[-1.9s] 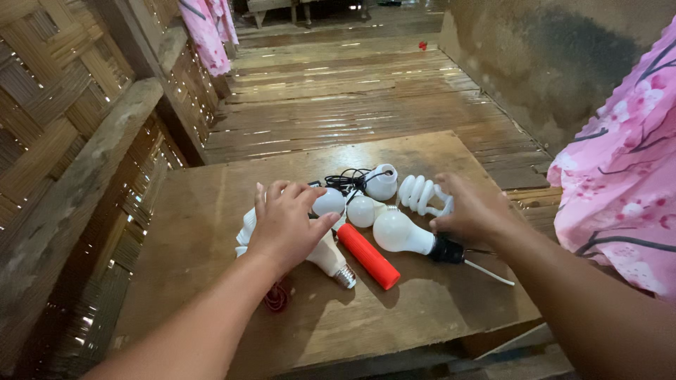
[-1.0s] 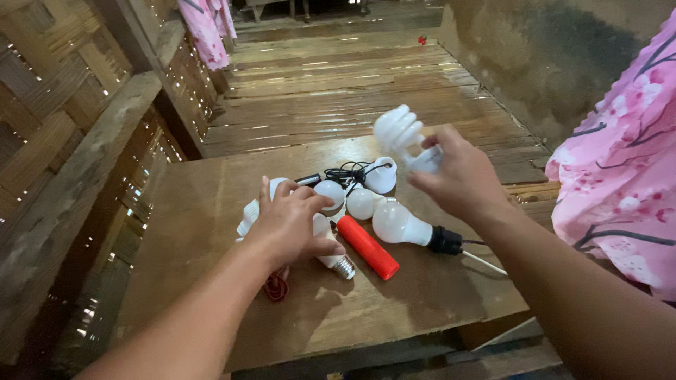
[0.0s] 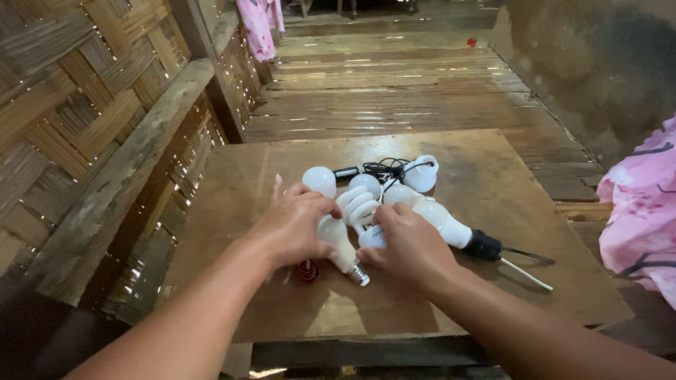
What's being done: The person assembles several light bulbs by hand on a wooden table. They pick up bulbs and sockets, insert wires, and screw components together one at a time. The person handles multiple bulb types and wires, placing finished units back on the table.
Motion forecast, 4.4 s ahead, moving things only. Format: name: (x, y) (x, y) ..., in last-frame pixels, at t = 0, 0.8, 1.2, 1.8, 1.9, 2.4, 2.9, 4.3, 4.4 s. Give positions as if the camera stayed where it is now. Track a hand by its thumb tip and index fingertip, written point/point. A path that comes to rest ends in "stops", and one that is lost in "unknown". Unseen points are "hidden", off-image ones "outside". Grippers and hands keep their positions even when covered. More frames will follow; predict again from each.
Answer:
white spiral fluorescent bulb: (364, 218) (360, 223) (378, 235) stops
white plastic bulb housing: (420, 174) (420, 174) (420, 174) (420, 174) (420, 174) (420, 174) (420, 174) (485, 170) (480, 173)
coiled black cord: (386, 170) (386, 170) (386, 170) (386, 170) (386, 170) (386, 170) (386, 170) (430, 160) (432, 161)
left hand: (331, 259)/(339, 216) (348, 241)/(347, 190) (351, 218)/(342, 174) (374, 188)/(375, 153) (375, 188)/(377, 152) (395, 173)/(398, 143) (406, 155)/(406, 140) (396, 177)/(422, 170) (397, 180)/(423, 176)
right hand: (361, 257)/(379, 225) (357, 253)/(371, 224) (376, 217)/(385, 203) (444, 170)/(455, 164) (447, 174)/(459, 165) (462, 171)/(465, 157) (449, 186)/(438, 152) (475, 172)/(485, 151) (471, 174)/(477, 156)

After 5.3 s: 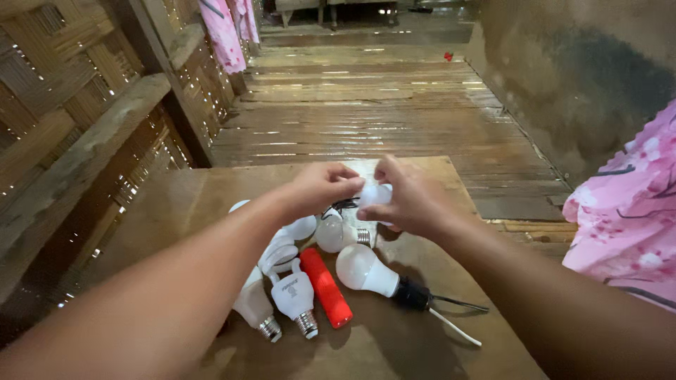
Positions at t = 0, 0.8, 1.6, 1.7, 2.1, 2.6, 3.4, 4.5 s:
white plastic bulb housing: (375, 201) (327, 192) (326, 183) (325, 179) (333, 178) (314, 169) (319, 172) (329, 172)
round LED circuit board: hidden hidden (357, 177) (348, 174) (344, 172) (336, 156) (320, 169) (330, 169)
left hand: (359, 185)/(358, 183) (323, 198)/(326, 183) (319, 197)/(317, 176) (317, 190)/(325, 170) (334, 204)/(338, 168) (326, 198)/(318, 156) (329, 202)/(316, 164) (336, 202)/(319, 152)
right hand: (359, 217)/(379, 178) (374, 227)/(362, 191) (353, 192)/(357, 173) (351, 183)/(369, 181) (349, 162)/(354, 175) (355, 151)/(354, 160) (335, 163)/(345, 161) (324, 163)/(330, 161)

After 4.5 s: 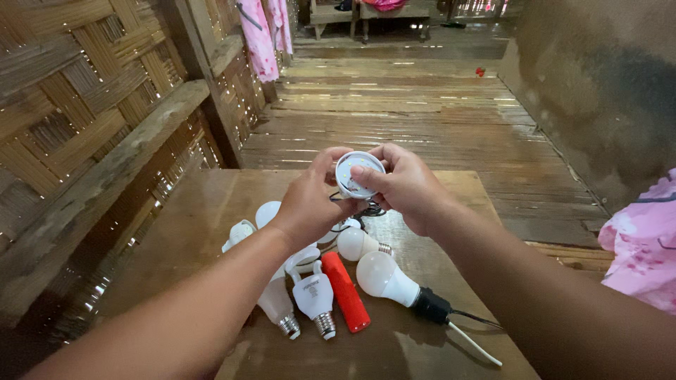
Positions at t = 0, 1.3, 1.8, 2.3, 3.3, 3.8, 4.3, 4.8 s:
white plastic bulb housing: (358, 176) (371, 195) (367, 190) (365, 193) (358, 189) (359, 184) (366, 178) (376, 180)
round LED circuit board: (359, 173) hidden hidden hidden (391, 184) (400, 177) (400, 174) (391, 175)
left hand: (364, 205)/(350, 157) (360, 214)/(367, 178) (353, 207)/(381, 169) (349, 205)/(375, 174) (356, 216)/(367, 182) (364, 211)/(364, 169) (374, 210)/(368, 166) (377, 209)/(371, 173)
right hand: (354, 168)/(360, 166) (386, 181)/(364, 192) (388, 183)/(384, 178) (388, 193)/(385, 176) (401, 169)/(404, 166) (404, 161)/(407, 156) (402, 159)/(403, 155) (390, 163)/(398, 156)

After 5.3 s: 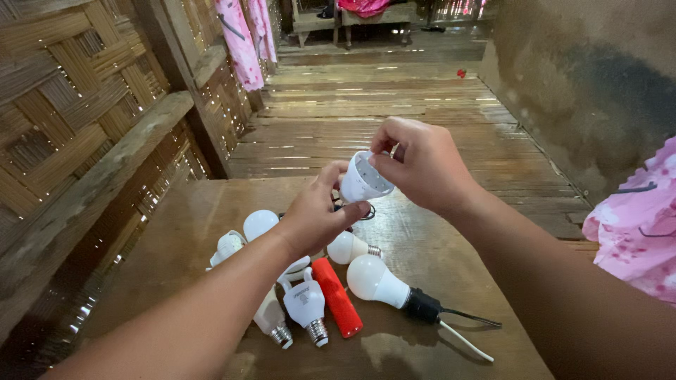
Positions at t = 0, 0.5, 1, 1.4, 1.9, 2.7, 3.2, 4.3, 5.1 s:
white plastic bulb housing: (363, 179) (360, 172) (352, 170) (345, 177) (342, 169) stops
round LED circuit board: (373, 172) (368, 163) (365, 163) (373, 177) (366, 158) (373, 158) (378, 158) (369, 158) (370, 157)
left hand: (365, 210)/(357, 175) (365, 204)/(354, 166) (356, 197)/(342, 161) (347, 199)/(333, 165) (349, 193)/(332, 164) (348, 188)/(331, 158) (347, 189)/(336, 160) (345, 193)/(334, 168) (345, 194)/(336, 163)
right hand: (371, 161)/(376, 150) (369, 150)/(372, 137) (368, 157)/(370, 144) (371, 169)/(372, 167) (372, 152)/(375, 152) (388, 160)/(377, 137) (387, 156)/(386, 149) (392, 151)/(380, 149) (381, 154)/(377, 148)

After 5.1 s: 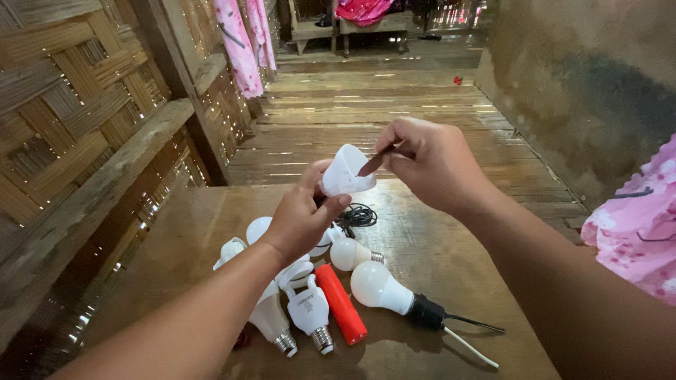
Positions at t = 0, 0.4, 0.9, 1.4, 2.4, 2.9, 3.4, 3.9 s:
white plastic bulb housing: (346, 172) (344, 172) (348, 172) (343, 170) (349, 166) (351, 169) (345, 168) (321, 168)
round LED circuit board: (374, 163) (367, 164) (377, 160) (368, 166) (370, 153) (361, 154) (346, 161) (321, 158)
left hand: (348, 199)/(338, 169) (350, 197)/(338, 167) (350, 200)/(342, 171) (347, 196)/(337, 166) (351, 190)/(346, 167) (353, 192)/(351, 168) (352, 193)/(347, 167) (328, 189)/(322, 171)
right hand: (385, 159)/(381, 154) (384, 158)/(379, 155) (394, 158)/(382, 142) (384, 156)/(386, 159) (381, 156)/(385, 149) (377, 170)/(375, 161) (369, 176)/(361, 167) (369, 168)/(366, 155)

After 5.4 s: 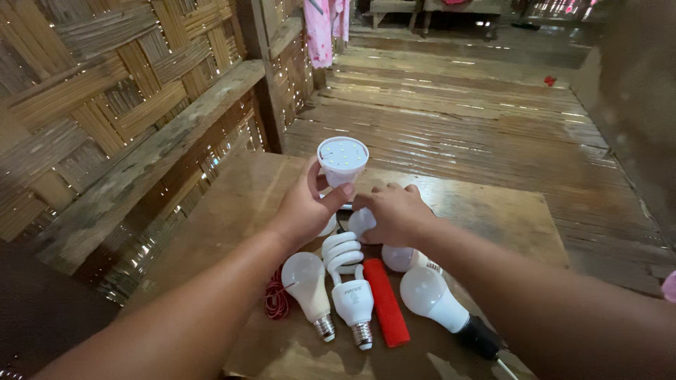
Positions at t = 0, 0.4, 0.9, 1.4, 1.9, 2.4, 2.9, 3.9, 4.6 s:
white plastic bulb housing: (342, 165) (351, 167) (399, 181) (416, 192) (420, 195) (418, 190) (425, 194) (444, 189) (445, 189)
round LED circuit board: (342, 154) (353, 156) (408, 178) hidden hidden hidden hidden hidden hidden
frosted white bulb dome: (364, 224) (385, 198) (442, 176) (450, 194) (456, 197) (453, 193) (465, 198) (484, 195) (479, 195)
left hand: (350, 188)/(339, 155) (361, 189)/(350, 161) (394, 208)/(389, 177) (415, 217)/(420, 181) (415, 222)/(426, 177) (426, 224)/(428, 173) (445, 227)/(435, 180) (451, 177)/(446, 187) (453, 170)/(436, 184)
right hand: (367, 243)/(356, 209) (382, 206)/(387, 177) (438, 187)/(435, 149) (446, 203)/(443, 163) (456, 209)/(448, 168) (451, 204)/(448, 159) (447, 198)/(441, 160) (482, 163)/(454, 179) (486, 159)/(460, 192)

